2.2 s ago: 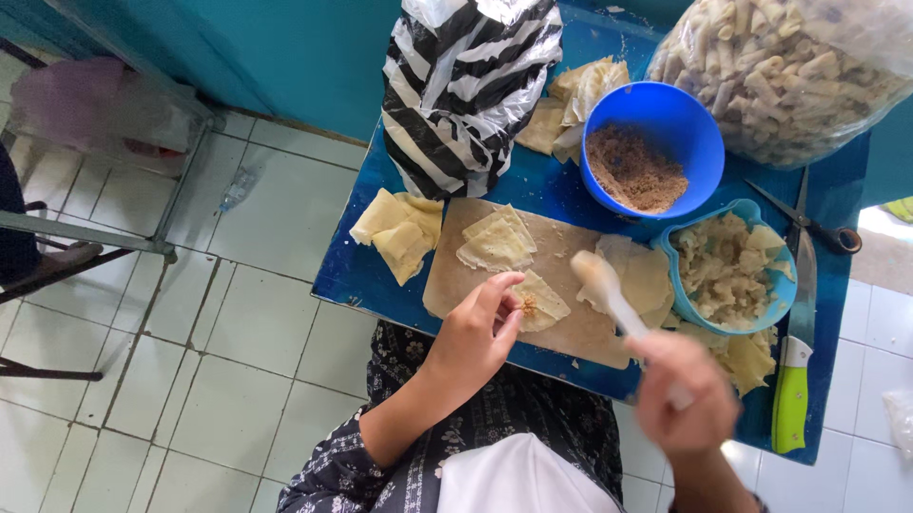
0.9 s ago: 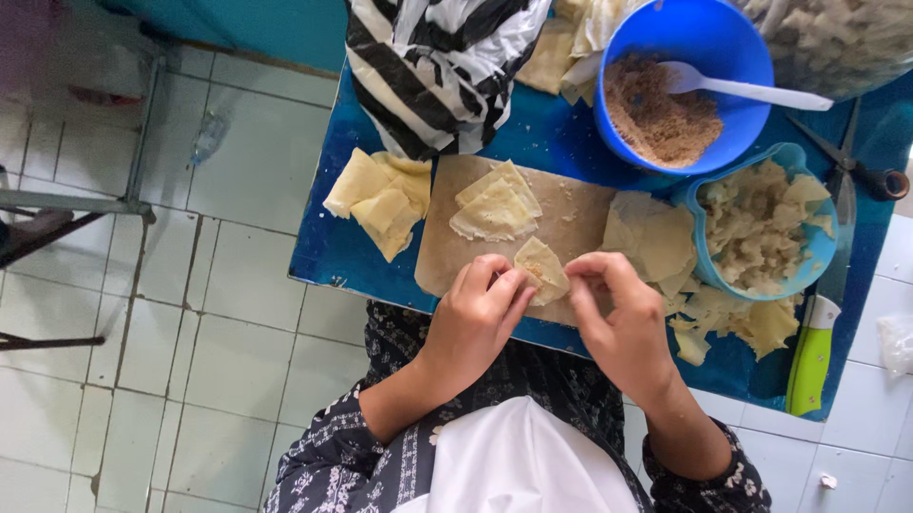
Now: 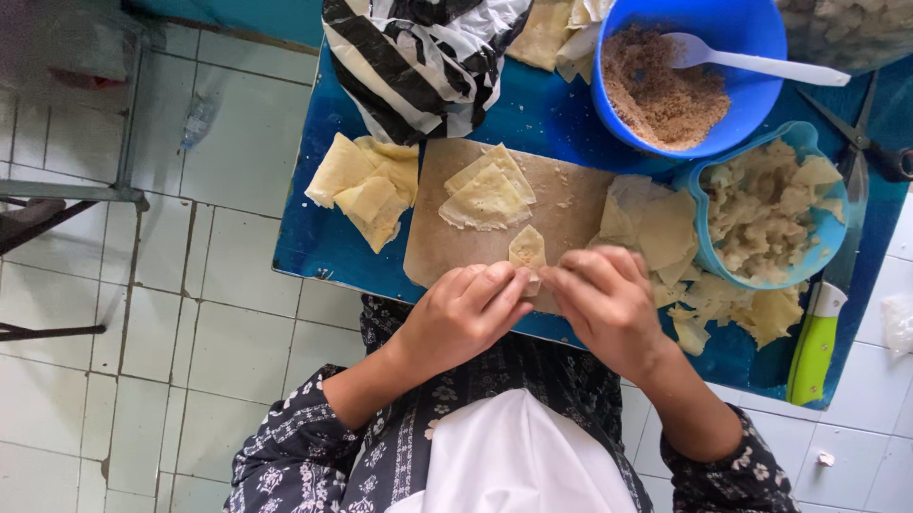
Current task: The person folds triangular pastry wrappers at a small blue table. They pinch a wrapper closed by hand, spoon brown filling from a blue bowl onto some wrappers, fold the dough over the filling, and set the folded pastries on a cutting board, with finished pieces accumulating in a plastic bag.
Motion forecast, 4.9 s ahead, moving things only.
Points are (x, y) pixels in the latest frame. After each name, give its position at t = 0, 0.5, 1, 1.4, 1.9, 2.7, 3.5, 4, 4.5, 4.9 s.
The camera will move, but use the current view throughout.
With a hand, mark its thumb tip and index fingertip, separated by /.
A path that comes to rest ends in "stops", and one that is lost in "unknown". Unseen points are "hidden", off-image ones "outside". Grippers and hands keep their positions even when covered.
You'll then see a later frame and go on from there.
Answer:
triangular pastry wrapper: (528, 256) (527, 250) (514, 249) (506, 245) (513, 244) (514, 236) (517, 228) (529, 203) hidden hidden
left hand: (523, 304)/(525, 273) (519, 275)/(514, 263) (492, 281)/(501, 264) (493, 274)/(497, 259) (485, 281)/(504, 258) (496, 261)/(506, 246) (506, 241)/(519, 204) (477, 224)/(463, 176) (450, 199)/(439, 169) (456, 166)/(445, 148)
right hand: (556, 286)/(549, 270) (543, 275)/(548, 261) (528, 277)/(530, 265) (516, 264)/(524, 255) (539, 286)/(521, 258) (524, 269)/(522, 249) (534, 245)/(527, 216) (551, 209)/(555, 198) unknown

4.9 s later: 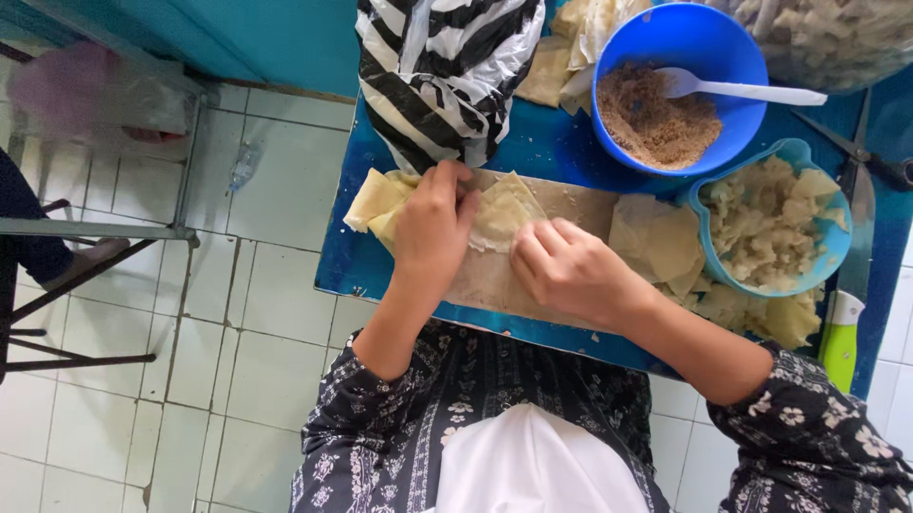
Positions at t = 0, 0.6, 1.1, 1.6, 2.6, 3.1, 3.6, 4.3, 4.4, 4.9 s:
white plastic spoon: (738, 90) (738, 90) (698, 89) (753, 114) (677, 224) (718, 117) stops
triangular pastry wrapper: (499, 218) (538, 254) (531, 254) (536, 254) (550, 252) (551, 260) (549, 261) (547, 255) stops
left hand: (474, 196)/(464, 180) (516, 264)/(502, 247) (513, 259)/(495, 248) (511, 262)/(499, 258) (531, 271)/(527, 260) (528, 275)/(525, 266) (536, 280)/(530, 270) (513, 299)/(535, 271) (519, 294)/(537, 268) (532, 274)/(533, 263)
right hand: (543, 268)/(536, 249) (657, 229)/(656, 200) (705, 75)/(698, 78) (818, 102)/(786, 111) (697, 268)/(706, 261) (610, 255)/(621, 253) (576, 278)/(576, 264) (564, 292)/(559, 272) (560, 281)/(561, 269) (555, 275)/(558, 263)

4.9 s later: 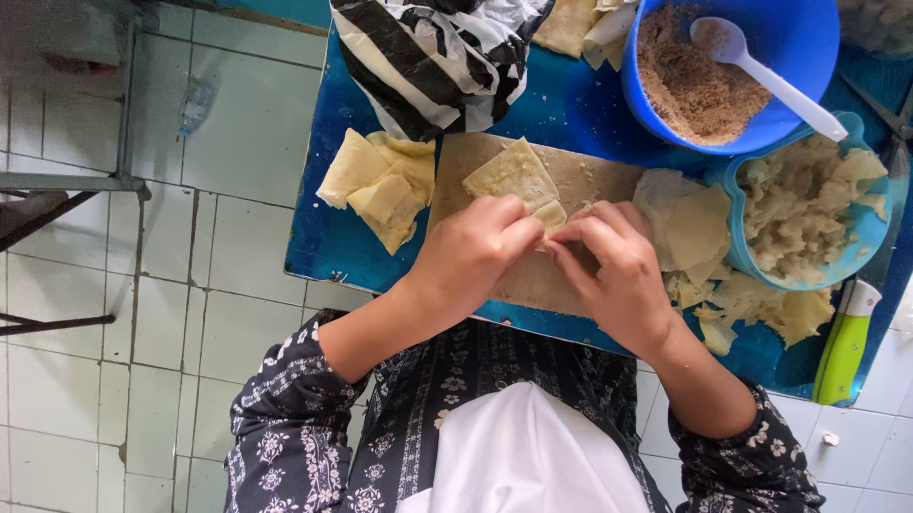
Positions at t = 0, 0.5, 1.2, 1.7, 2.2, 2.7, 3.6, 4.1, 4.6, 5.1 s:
white plastic spoon: (769, 78) (769, 78) (769, 78) (769, 78) (769, 78) (769, 78) (769, 78) (769, 78) (769, 78) (733, 56)
triangular pastry wrapper: (549, 222) (546, 235) (543, 249) (545, 243) (542, 254) hidden hidden hidden hidden hidden
triangular pastry wrapper: (512, 174) (512, 174) (512, 174) (512, 174) (512, 174) (512, 174) (512, 174) (510, 164) (543, 221) (547, 223)
left hand: (531, 249)/(534, 237) (530, 260)/(528, 251) (514, 280)/(532, 254) (524, 269)/(543, 236) (519, 285)/(533, 256) (534, 262)/(541, 210) (471, 176)/(462, 153) (487, 176)/(477, 147) (514, 224)/(517, 179) (518, 228)/(516, 196)
right hand: (555, 249)/(559, 237) (549, 267)/(550, 251) (555, 280)/(555, 264) (543, 273)/(547, 254) (554, 279)/(555, 256) (552, 260)/(555, 232) outside (535, 213)/(530, 195) (669, 206)/(685, 155) (754, 80)/(765, 68)

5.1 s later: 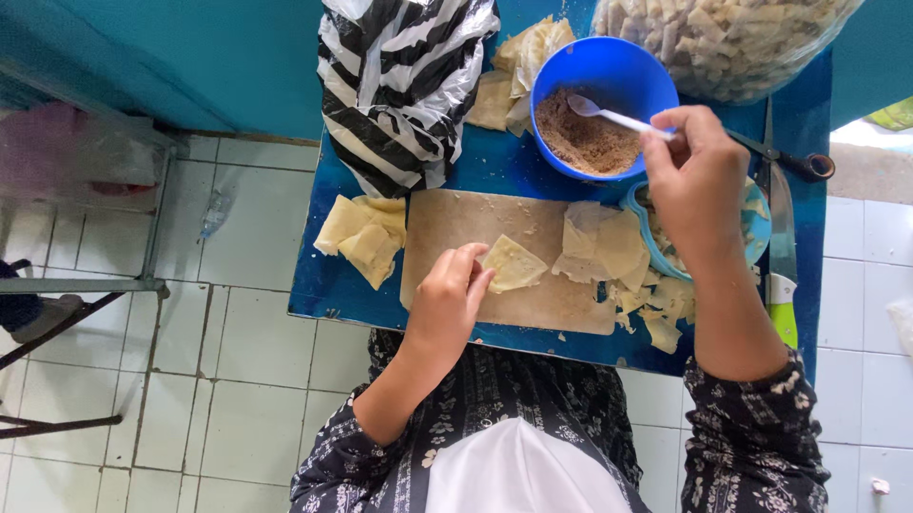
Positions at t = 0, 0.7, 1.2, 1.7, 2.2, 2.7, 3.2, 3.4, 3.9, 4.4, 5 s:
white plastic spoon: (628, 121) (634, 102) (635, 117) (656, 115) (681, 153) (561, 301) (601, 275) (673, 180) (641, 124) stops
triangular pastry wrapper: (512, 265) (506, 277) (503, 278) (509, 277) (509, 277) (510, 279) (517, 277) (525, 277) (525, 282) stops
left hand: (489, 273)/(483, 246) (479, 280)/(474, 246) (474, 288)/(465, 276) (483, 282)/(476, 273) (483, 288)/(474, 264) (487, 296)/(470, 250) (498, 292)/(483, 248) (511, 289)/(501, 247) (517, 302)/(508, 293) stops
right hand: (652, 136)/(658, 127) (683, 87)/(661, 95) (665, 101)/(645, 112) (724, 106)/(694, 117) (770, 156)/(736, 167) (620, 317)/(606, 308) (684, 283)/(659, 287) (764, 221)/(729, 208) (595, 231)/(605, 231) (548, 284)/(548, 267) (547, 288)/(554, 281)

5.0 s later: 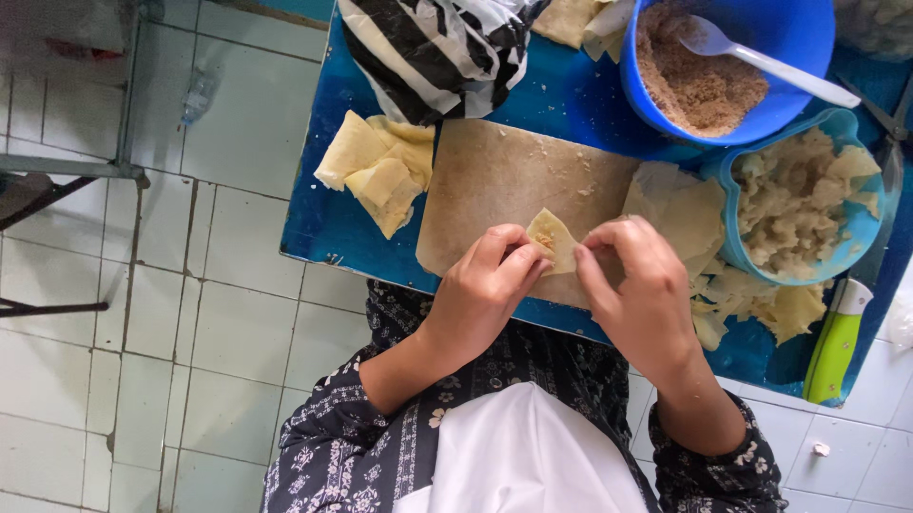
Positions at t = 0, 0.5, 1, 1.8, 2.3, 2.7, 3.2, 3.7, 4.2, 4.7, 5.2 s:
triangular pastry wrapper: (551, 242) (548, 237) (542, 237) (544, 235) (547, 227) (544, 232) (550, 230) (540, 229) (549, 219) (553, 216) (560, 197)
left hand: (544, 263)/(538, 250) (537, 272)/(550, 245) (539, 286)/(542, 254) (515, 272)/(533, 250) (537, 244)/(529, 241) (522, 252)/(526, 240) (527, 248)/(533, 231) (523, 244)/(532, 210) (523, 250)/(541, 219) (522, 227)/(542, 198) (521, 220)/(546, 162)
right hand: (582, 249)/(592, 244) (564, 255)/(569, 239) (571, 272)/(556, 254) (556, 264)/(555, 252) (560, 249)/(561, 241) (551, 255)/(552, 237) (554, 253)/(555, 239) (550, 248)/(548, 228) (565, 245)/(561, 224) (561, 232)/(557, 205) (579, 224)/(575, 167)

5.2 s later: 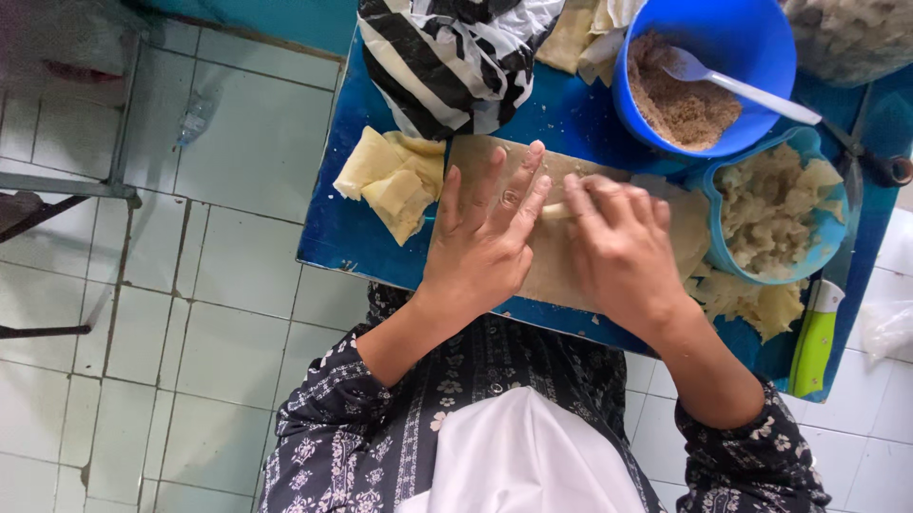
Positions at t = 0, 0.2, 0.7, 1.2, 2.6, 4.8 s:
triangular pastry wrapper: (555, 211) (565, 202) (548, 201) (535, 220) (568, 181) hidden
left hand: (519, 233)/(542, 178) (519, 232)/(541, 173) (506, 236)/(530, 179) (523, 235)/(539, 204) (502, 196)/(490, 162) (469, 194)/(465, 168)
right hand: (573, 235)/(569, 182) (584, 225)/(579, 186) (564, 212)/(564, 200) (543, 230)/(537, 214) (578, 184)/(584, 176) outside

